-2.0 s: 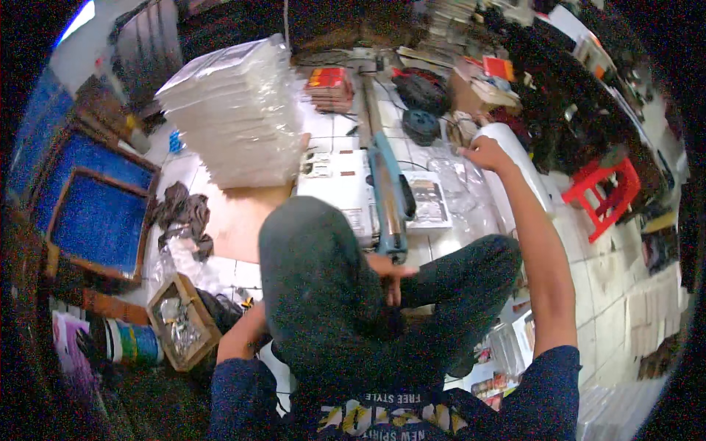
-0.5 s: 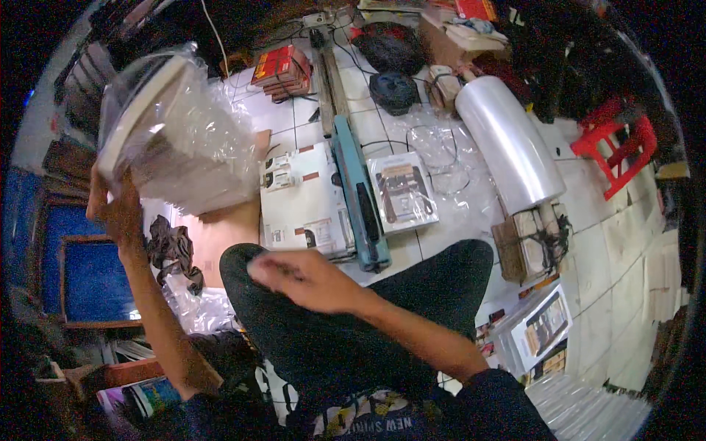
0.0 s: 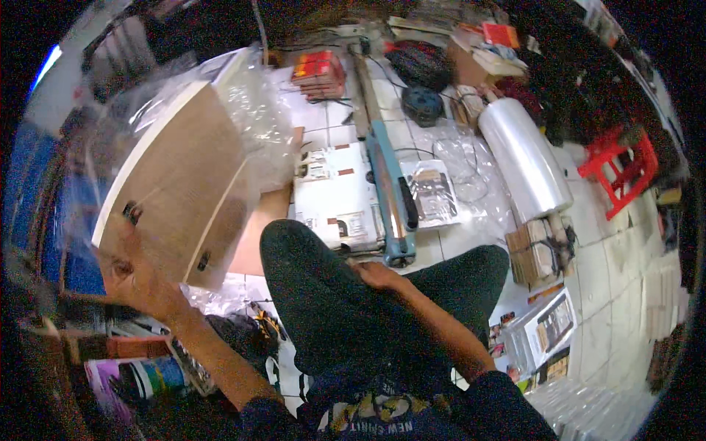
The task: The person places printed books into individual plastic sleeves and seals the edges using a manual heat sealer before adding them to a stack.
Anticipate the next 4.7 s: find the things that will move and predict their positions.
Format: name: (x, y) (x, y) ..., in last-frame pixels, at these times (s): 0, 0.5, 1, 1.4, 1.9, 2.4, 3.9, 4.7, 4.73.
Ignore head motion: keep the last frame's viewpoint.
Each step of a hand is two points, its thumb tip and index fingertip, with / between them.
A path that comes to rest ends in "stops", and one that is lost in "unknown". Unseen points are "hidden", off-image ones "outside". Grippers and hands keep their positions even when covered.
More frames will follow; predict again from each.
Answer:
white book in plastic sleeve: (210, 237) (183, 287) (250, 275) (271, 282) (281, 295) (296, 281) (362, 196) stops
white book in plastic sleeve: (171, 165) (113, 260) (330, 238) (344, 268) (353, 280) (384, 292) (446, 182) (439, 181) (439, 181)
left hand: (124, 220)/(112, 215) (70, 275)/(56, 275) (286, 291)/(280, 265) (341, 322)/(337, 293) (252, 294)/(258, 291) (255, 285)/(256, 277) (339, 187)/(343, 202) stops
right hand: (347, 263)/(354, 272) (342, 264)/(343, 268) (399, 223)/(349, 242) (367, 281)/(368, 263) (366, 275)/(367, 267) (397, 305)/(394, 285) (455, 185)/(458, 184) (394, 213)/(418, 194) (394, 213)/(418, 194)

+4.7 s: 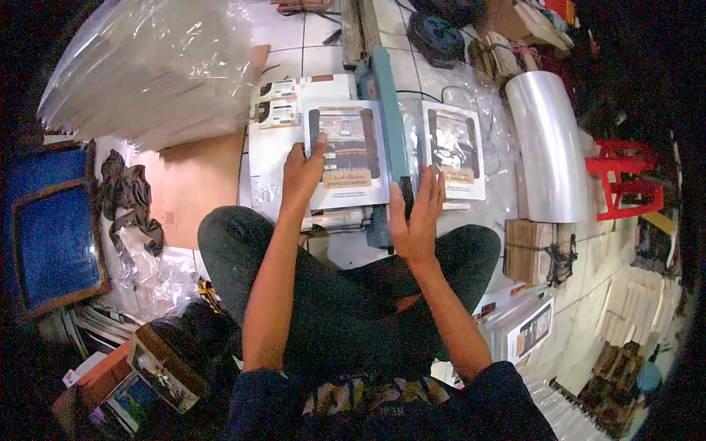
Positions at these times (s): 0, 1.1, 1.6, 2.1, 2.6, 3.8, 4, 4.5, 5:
white book in plastic sleeve: (345, 152) (544, 290) (530, 333) (532, 333) (526, 332) (527, 378) stops
short stack of wrapped books: (518, 329) (518, 329) (518, 329) (518, 329) (508, 332) (516, 370) stops
teal manual heat sealer: (390, 143) (397, 157) stops
left hand: (322, 136)/(313, 152) (345, 263)/(332, 260) (333, 242)/(324, 232) (394, 269)/(378, 255) (528, 308)/(520, 308) (514, 347)/(509, 330) (452, 344)/(457, 332) (383, 284)/(374, 281) (374, 231)/(360, 241)
right hand: (392, 192)/(427, 168) (574, 310)/(579, 306) (524, 331)/(525, 323) (538, 371)/(537, 361) (517, 350)/(510, 331) (451, 365)/(472, 373) (471, 344)/(482, 342) (513, 343)/(532, 336) (461, 191)/(464, 191)

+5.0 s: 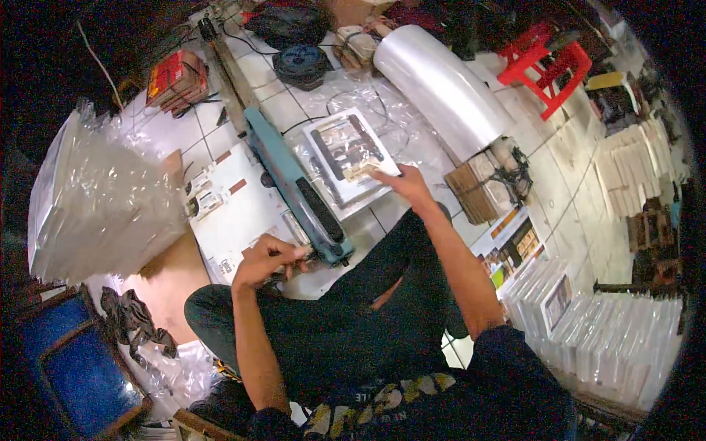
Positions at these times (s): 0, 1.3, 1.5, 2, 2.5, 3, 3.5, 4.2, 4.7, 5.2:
white book in plastic sleeve: (351, 152) (444, 275) (440, 283) (378, 268) (258, 202) (257, 203) (253, 203) (210, 196) (198, 195) (285, 210)
left hand: (304, 251)/(302, 265) (396, 253)/(394, 248) (401, 230)/(398, 226) (364, 282)/(349, 279) (248, 200)/(244, 202) (251, 201)/(246, 201) (250, 201)/(243, 204) (192, 217)/(193, 199) (181, 224)/(187, 206) (232, 230)/(219, 209)
right hand: (377, 176)/(385, 174) (472, 264)/(467, 244) (464, 272)/(463, 259) (430, 266)/(423, 261) (336, 194)/(331, 193) (320, 164)/(326, 152) (313, 205)/(330, 179) (323, 155)/(320, 143) (316, 198)/(312, 179) (419, 195)/(460, 139)

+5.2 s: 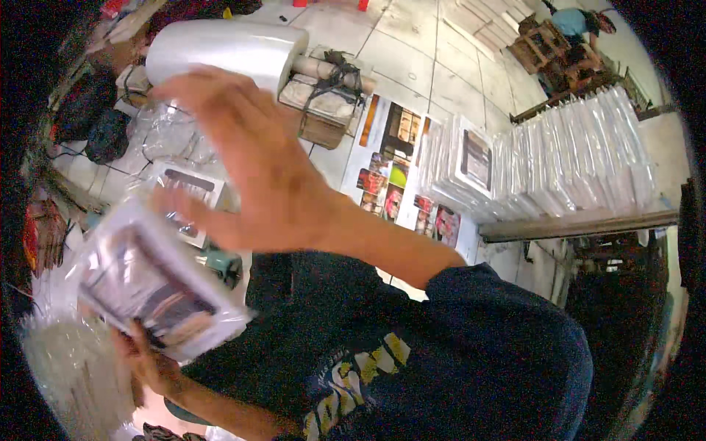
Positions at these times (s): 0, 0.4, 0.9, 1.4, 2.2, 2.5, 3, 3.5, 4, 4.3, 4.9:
white book in plastic sleeve: (157, 281) (332, 253) (457, 154) (472, 144) (473, 160) (474, 171) stops
white book in plastic sleeve: hidden hidden hidden hidden hidden hidden hidden hidden hidden (179, 433) (220, 382)
white book in plastic sleeve: hidden hidden hidden hidden hidden hidden hidden hidden hidden (161, 355) (275, 277)
left hand: (142, 328)/(125, 319) (294, 276)/(281, 247) (266, 269)/(270, 260) (259, 261)/(262, 254) (234, 359)/(213, 317) unknown
right hand: (183, 205)/(171, 123) (297, 284)/(259, 248) (430, 131)/(446, 129) (454, 121)/(470, 108) (446, 112)/(460, 93) (331, 157)/(320, 129) (181, 406)/(164, 402) unknown

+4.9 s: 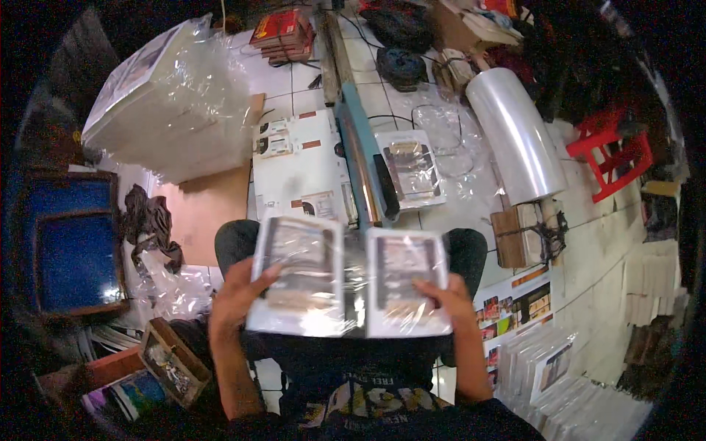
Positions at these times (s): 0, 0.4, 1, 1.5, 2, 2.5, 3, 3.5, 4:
white book in plastic sleeve: (298, 276) (331, 175) (332, 169) (330, 170) (316, 158) (380, 184) (575, 360) (587, 347) (561, 371)
white book in plastic sleeve: (408, 282) (421, 165) (411, 158) stops
left hand: (280, 268)/(278, 264) (318, 170)/(318, 176) (319, 170)/(316, 176) (323, 167)/(314, 173) (302, 158)/(297, 154) (316, 190)/(319, 170) (247, 155)/(273, 140) (251, 148)/(272, 139) (244, 149)/(274, 139)
right hand: (417, 284)/(419, 279) (432, 164)/(432, 163) (421, 136)/(437, 127) (370, 193)/(394, 171) (373, 184)/(392, 169) (405, 187)/(434, 154) (590, 365)/(591, 369) (603, 345)/(610, 338) (564, 371)/(576, 380)

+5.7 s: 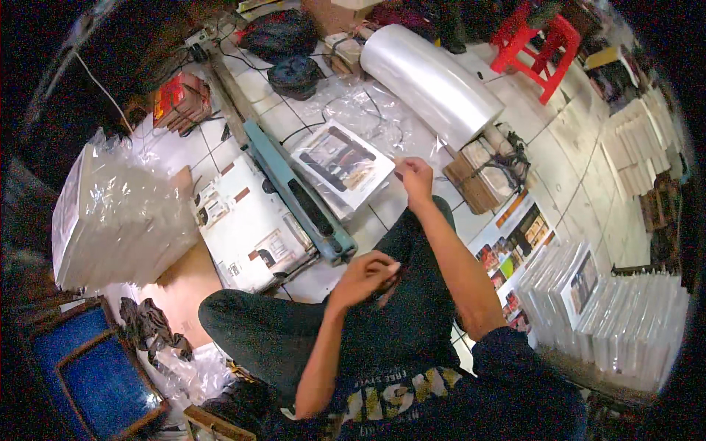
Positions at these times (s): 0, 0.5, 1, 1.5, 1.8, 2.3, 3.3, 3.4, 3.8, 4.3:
white book in plastic sleeve: (342, 165) (403, 192) (386, 238) (267, 213) (262, 212) (262, 210) (193, 210) (193, 212) (204, 199) (405, 187)
left hand: (390, 266)/(388, 264) (374, 209)/(392, 206) (369, 247)/(366, 237) (258, 215)/(254, 217) (256, 211)/(256, 215) (258, 211)/(256, 215) (191, 231)/(188, 227) (189, 232)/(188, 225) (200, 230)/(198, 215) (326, 254)/(302, 216)
right hand: (396, 159)/(398, 162) (448, 190)/(452, 186) (453, 242)/(450, 229) (334, 199)/(332, 201) (332, 184)/(332, 187) (309, 193)/(325, 172) (338, 171)/(332, 155) (343, 199)/(334, 167) (353, 176)/(349, 167) (355, 270)/(328, 227)

